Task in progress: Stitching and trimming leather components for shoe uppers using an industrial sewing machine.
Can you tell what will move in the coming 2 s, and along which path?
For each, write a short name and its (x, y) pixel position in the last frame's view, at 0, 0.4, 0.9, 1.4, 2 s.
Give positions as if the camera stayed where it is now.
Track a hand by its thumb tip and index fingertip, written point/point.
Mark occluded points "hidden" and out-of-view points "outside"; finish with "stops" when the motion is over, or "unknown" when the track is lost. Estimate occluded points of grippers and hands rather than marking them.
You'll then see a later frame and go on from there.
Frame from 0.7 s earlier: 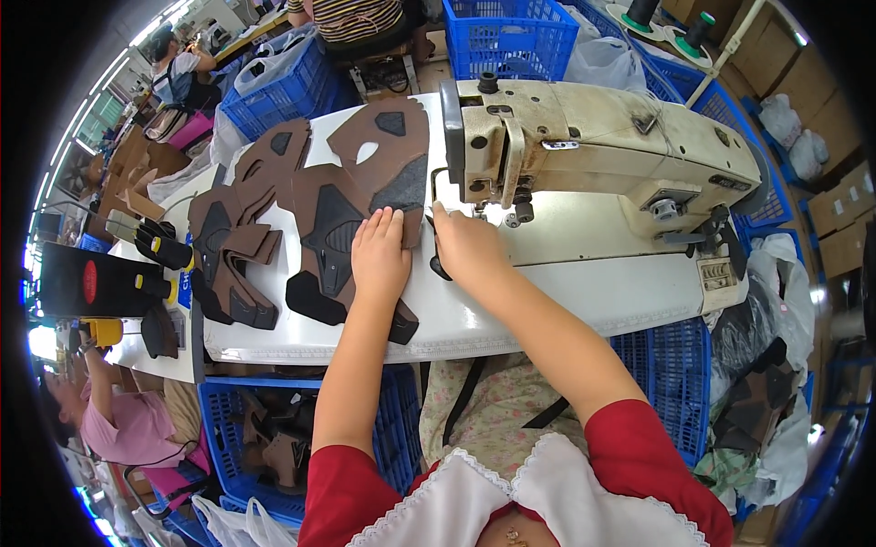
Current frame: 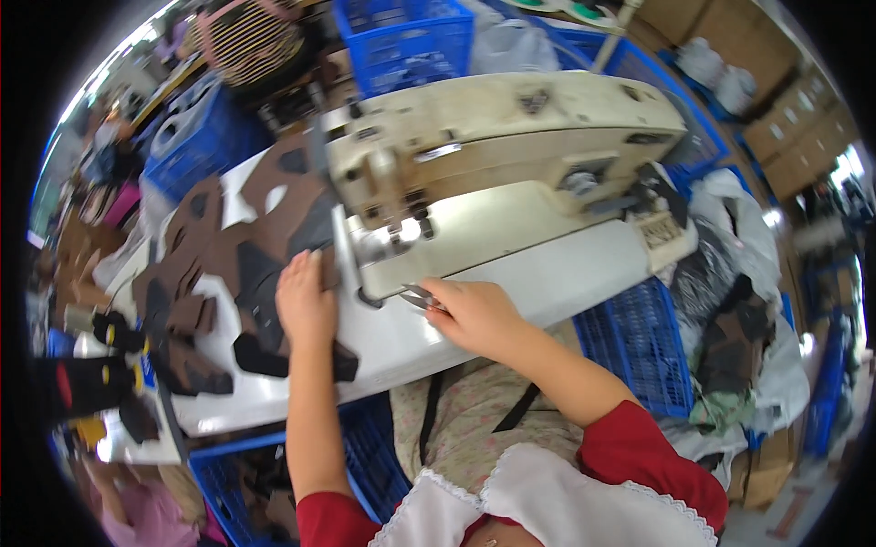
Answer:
orange-handled thread snips: (424, 298) (635, 225) (644, 237) stops
left hand: (317, 286)/(314, 254) (302, 292)/(301, 257) (288, 294)/(289, 262) (293, 290)/(294, 264) (277, 277)/(271, 259)
right hand: (436, 305)/(430, 283) (635, 236)/(628, 220) (667, 201)/(661, 182) (619, 147)/(615, 139) (695, 167)/(714, 149)

